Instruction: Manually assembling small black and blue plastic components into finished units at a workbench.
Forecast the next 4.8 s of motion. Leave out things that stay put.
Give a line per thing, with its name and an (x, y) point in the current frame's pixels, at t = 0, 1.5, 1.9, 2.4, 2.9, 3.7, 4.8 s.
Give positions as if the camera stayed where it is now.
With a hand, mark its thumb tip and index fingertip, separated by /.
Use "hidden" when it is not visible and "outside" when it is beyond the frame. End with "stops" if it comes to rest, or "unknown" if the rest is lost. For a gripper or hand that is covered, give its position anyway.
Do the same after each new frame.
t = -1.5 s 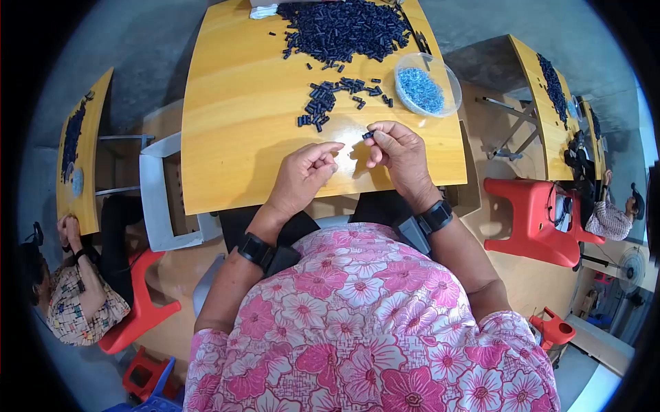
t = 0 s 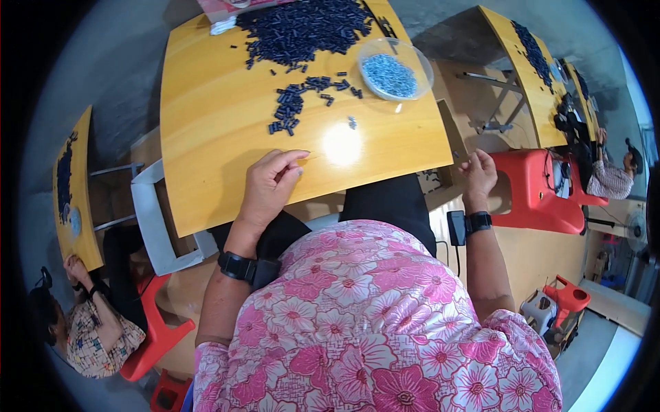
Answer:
small black plastic piece: hidden hidden (318, 124) (297, 156) (298, 154) (296, 164) (297, 163)
left hand: (296, 172)/(304, 157) (296, 175)/(297, 171) (301, 168)/(299, 164) (293, 161)/(298, 156) (297, 163)/(296, 161) (297, 170)/(294, 166) (296, 171)/(291, 166)
right hand: (471, 153)/(474, 149) (326, 116)/(326, 113) (326, 125)/(319, 122) (309, 160)/(295, 155) (305, 156)/(295, 148) (301, 167)/(296, 160) (360, 121)/(359, 121)

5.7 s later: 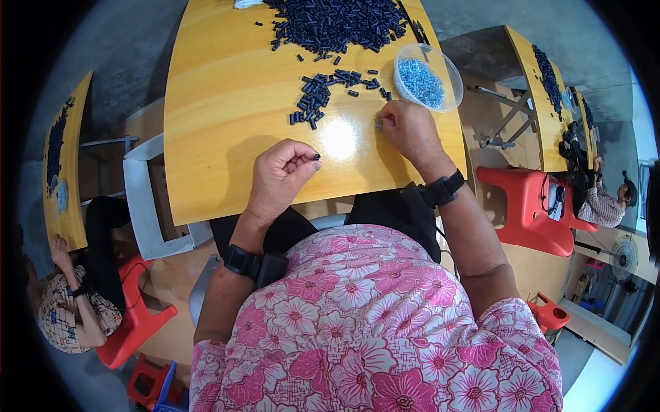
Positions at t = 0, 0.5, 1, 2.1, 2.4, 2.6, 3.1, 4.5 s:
tiny metal spring: hidden (395, 121) (377, 132) (333, 145) (332, 143) (328, 145) (323, 150) hidden
right hand: (386, 121)/(384, 122) (400, 124)/(398, 120) (387, 137)/(379, 132) (347, 145)/(336, 143) (344, 142)/(333, 138) (342, 144)/(331, 141) (329, 152)/(325, 151) (334, 152)/(324, 138)

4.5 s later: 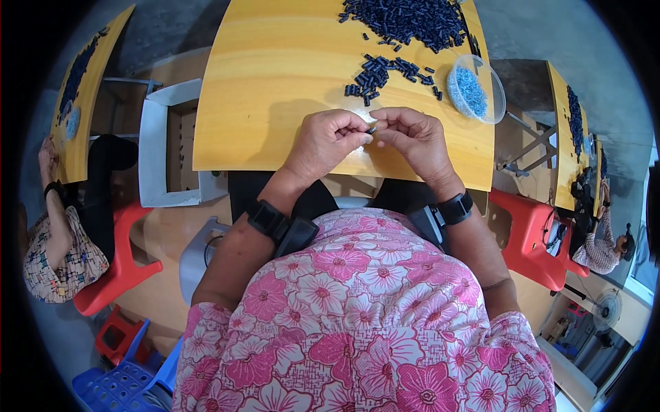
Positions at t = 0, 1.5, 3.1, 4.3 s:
small black plastic piece: (369, 131) (361, 135) (365, 145) (368, 140)
right hand: (380, 133)/(372, 118) (381, 135)/(377, 141) (419, 81)/(418, 79) (404, 97)/(399, 94)

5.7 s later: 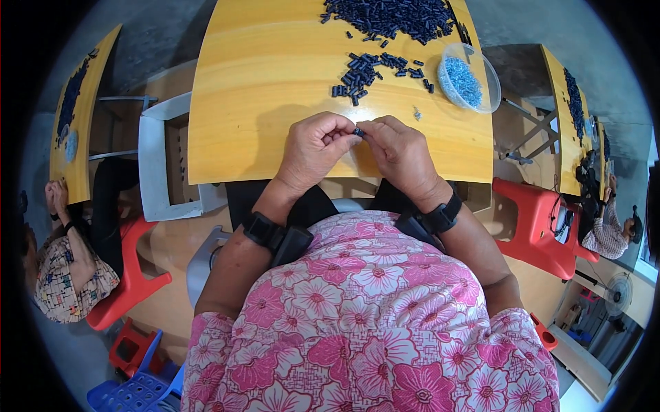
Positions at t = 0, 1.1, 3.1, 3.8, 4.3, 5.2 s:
right hand: (369, 142)/(362, 127) (362, 134)/(359, 145) (370, 124)/(360, 119) stops

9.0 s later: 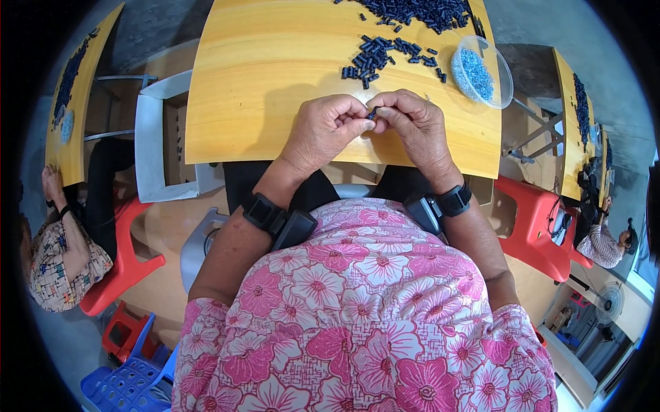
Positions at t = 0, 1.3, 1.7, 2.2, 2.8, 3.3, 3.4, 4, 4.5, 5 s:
right hand: (381, 112)/(370, 107) (379, 110)/(369, 102) (381, 109)/(369, 99) (374, 120)/(369, 105) (375, 106)/(364, 104) (371, 109)/(364, 112) (371, 111)/(363, 115) (372, 107)/(361, 113) (375, 102)/(362, 108) (382, 95)/(366, 123)

